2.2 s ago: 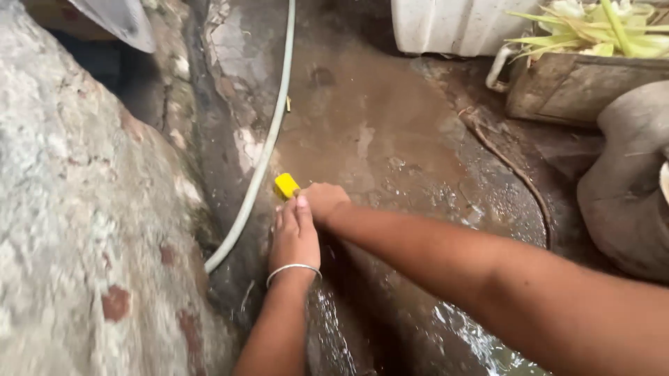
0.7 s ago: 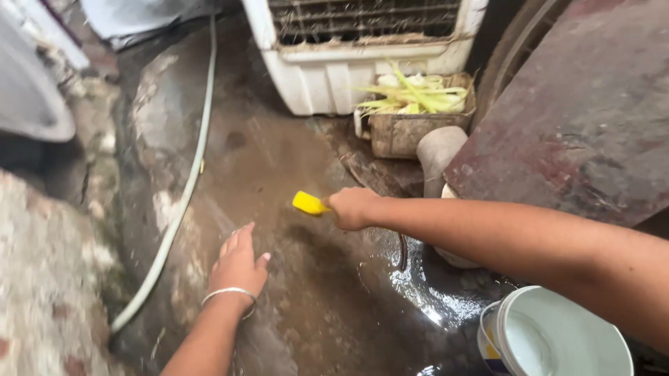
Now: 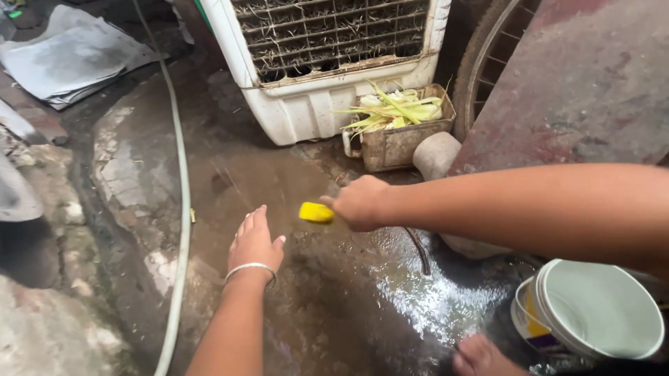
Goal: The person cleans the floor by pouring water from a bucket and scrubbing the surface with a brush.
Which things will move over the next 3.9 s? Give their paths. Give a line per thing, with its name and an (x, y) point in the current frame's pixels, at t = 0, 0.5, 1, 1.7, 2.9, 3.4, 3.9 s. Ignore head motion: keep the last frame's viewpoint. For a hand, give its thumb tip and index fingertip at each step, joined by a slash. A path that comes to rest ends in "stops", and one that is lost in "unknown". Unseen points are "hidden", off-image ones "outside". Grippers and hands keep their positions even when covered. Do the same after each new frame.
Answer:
yellow scrub brush: (320, 213) (277, 250) (268, 255) (256, 217) (223, 226) (218, 208) (212, 210)
left hand: (281, 239)/(260, 206) (264, 242)/(242, 213) (251, 230)/(229, 209) (240, 229)/(221, 213) (220, 222)/(210, 222) (202, 237)/(194, 239) (195, 241)/(188, 242)
right hand: (352, 214)/(321, 198) (309, 250)/(299, 246) (305, 253)/(300, 251) (282, 242)/(278, 240) (255, 240)/(259, 240) (239, 224)/(242, 226) (222, 226)/(225, 228)

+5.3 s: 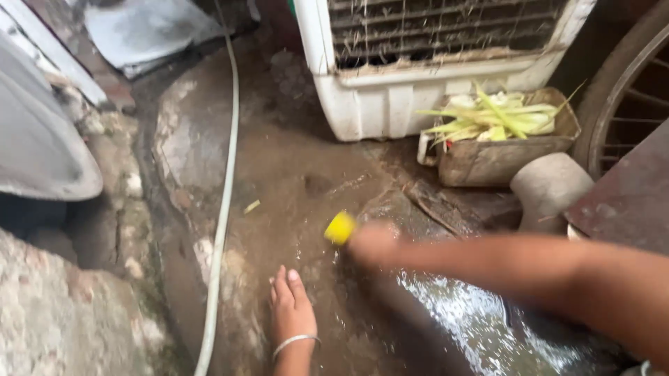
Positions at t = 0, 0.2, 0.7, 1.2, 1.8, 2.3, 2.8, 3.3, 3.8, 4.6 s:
yellow scrub brush: (342, 230) (325, 289) (354, 257) (341, 213) (343, 299) (364, 247) (363, 239) (386, 248) (416, 293) (338, 304)
left hand: (291, 271)/(281, 263) (303, 262)/(292, 254) (308, 261)/(298, 255) (311, 256)/(302, 249) (314, 254)/(306, 247) (318, 251)/(309, 243) (330, 244)/(321, 236) (338, 249)/(326, 239) (354, 263)/(336, 247) (311, 307)/(308, 265)
right hand: (366, 249)/(371, 246) (352, 304)/(352, 306) (398, 272)/(390, 272) (364, 241)/(363, 238) (370, 302)/(361, 292) (400, 265)/(378, 255) (403, 253)/(391, 250) (423, 273)/(400, 261) (456, 308)/(454, 301) (386, 318)/(361, 307)

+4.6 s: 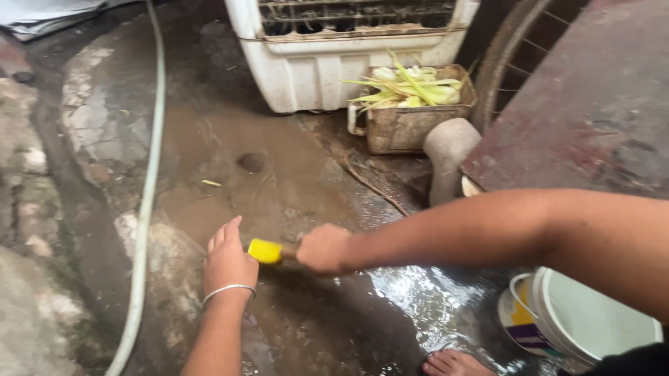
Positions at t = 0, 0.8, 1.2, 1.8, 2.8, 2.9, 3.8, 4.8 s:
yellow scrub brush: (269, 252) (238, 196) (208, 236) (241, 197) (260, 196) (264, 226) (309, 328) (352, 314)
left hand: (241, 254)/(238, 216) (208, 238)/(192, 217) (208, 233)/(194, 214) (214, 236)/(200, 218) (237, 205)/(224, 181) (246, 220)/(231, 191) (310, 352)/(282, 308) (337, 357)/(317, 322)
right hand: (312, 261)/(291, 255) (265, 214)/(268, 212) (247, 240)/(250, 242) (276, 205)/(280, 208) (302, 215)/(271, 199) (299, 231)/(278, 229) (341, 329)/(335, 326) (395, 305)/(394, 295)

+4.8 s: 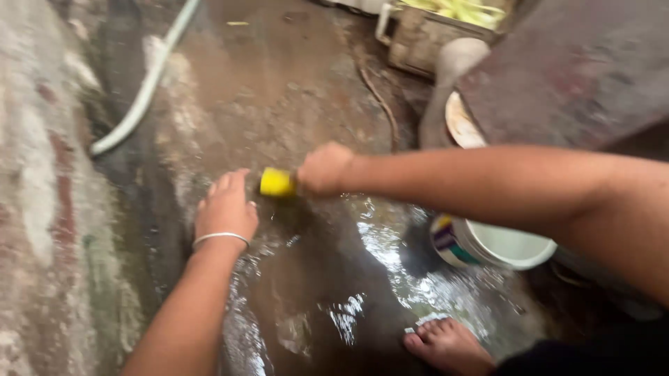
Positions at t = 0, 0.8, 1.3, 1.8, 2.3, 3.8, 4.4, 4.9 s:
yellow scrub brush: (279, 183) (323, 182) (314, 160) (310, 128) (302, 128) (247, 298) (247, 339) (265, 359)
left hand: (251, 205)/(245, 171) (277, 226)/(271, 189) (269, 220)/(260, 190) (271, 209)/(254, 191) (262, 196)/(241, 180) (224, 200)/(203, 191) (213, 280)/(184, 266) (199, 292)/(171, 282)
right hand: (318, 188)/(323, 185) (360, 211)/(361, 210) (346, 184)/(351, 187) (332, 164)/(336, 166) (323, 154)/(323, 154) (304, 298)/(294, 287) (311, 299)/(313, 294) (322, 316)/(328, 309)

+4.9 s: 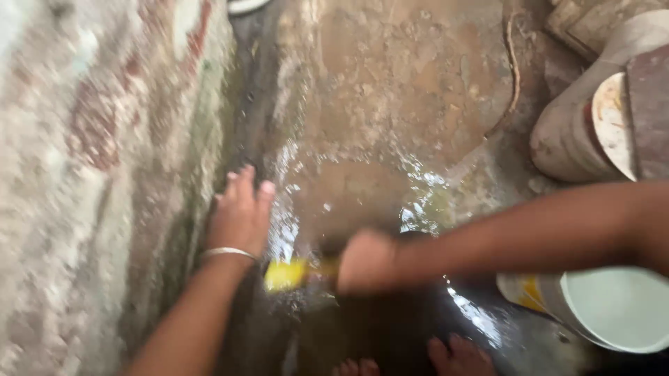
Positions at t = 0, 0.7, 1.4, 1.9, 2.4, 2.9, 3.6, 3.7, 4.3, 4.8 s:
yellow scrub brush: (289, 275) (337, 135) (313, 162) (302, 148) (319, 74) (435, 108) (415, 184) (444, 173) (451, 134) (454, 126)
left hand: (266, 184)/(246, 167) (296, 158)/(277, 139) (313, 141)/(297, 122) (316, 136)/(301, 117) (309, 132)/(293, 113) (375, 129)/(364, 98) (410, 145)/(406, 119) (412, 147)/(410, 122) (420, 158)/(419, 131) (410, 145)/(403, 124)
right hand: (353, 267)/(362, 265) (389, 164)/(395, 165) (344, 181)/(348, 181) (325, 182)/(327, 183) (332, 101)/(339, 104) (449, 137)/(436, 121) (418, 236)/(417, 206) (448, 224)/(444, 199) (447, 166)/(445, 166) (447, 164)/(446, 160)

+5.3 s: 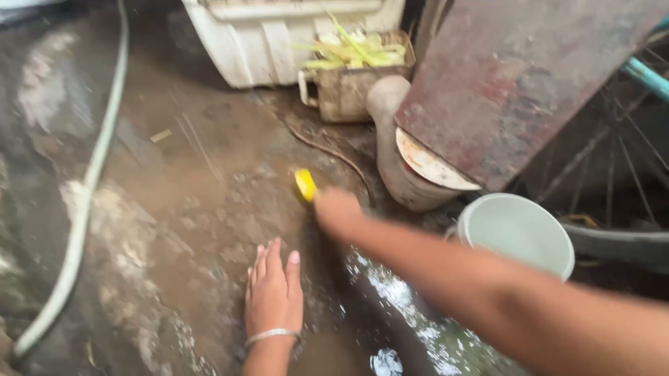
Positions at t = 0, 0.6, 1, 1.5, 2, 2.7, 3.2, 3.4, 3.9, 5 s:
yellow scrub brush: (307, 186) (330, 241) (297, 197) (289, 215) (281, 222) (258, 199) (285, 213) (243, 193) (270, 304) (310, 215)
left hand: (294, 258)/(275, 241) (260, 243)/(246, 235) (272, 229)/(254, 221) (254, 227)/(237, 221) (248, 234)/(230, 226) (234, 218)/(213, 210) (235, 235)/(214, 227) (238, 241)/(215, 229) (233, 270)/(206, 258) (243, 294)/(216, 284)
right hand: (324, 209)/(326, 213) (361, 268)/(343, 250) (317, 219)/(313, 214) (316, 241)/(305, 226) (313, 244)/(298, 232) (280, 217)/(280, 215) (300, 227)/(297, 222) (285, 225)/(278, 222) (321, 315)/(289, 307) (327, 255)/(337, 249)

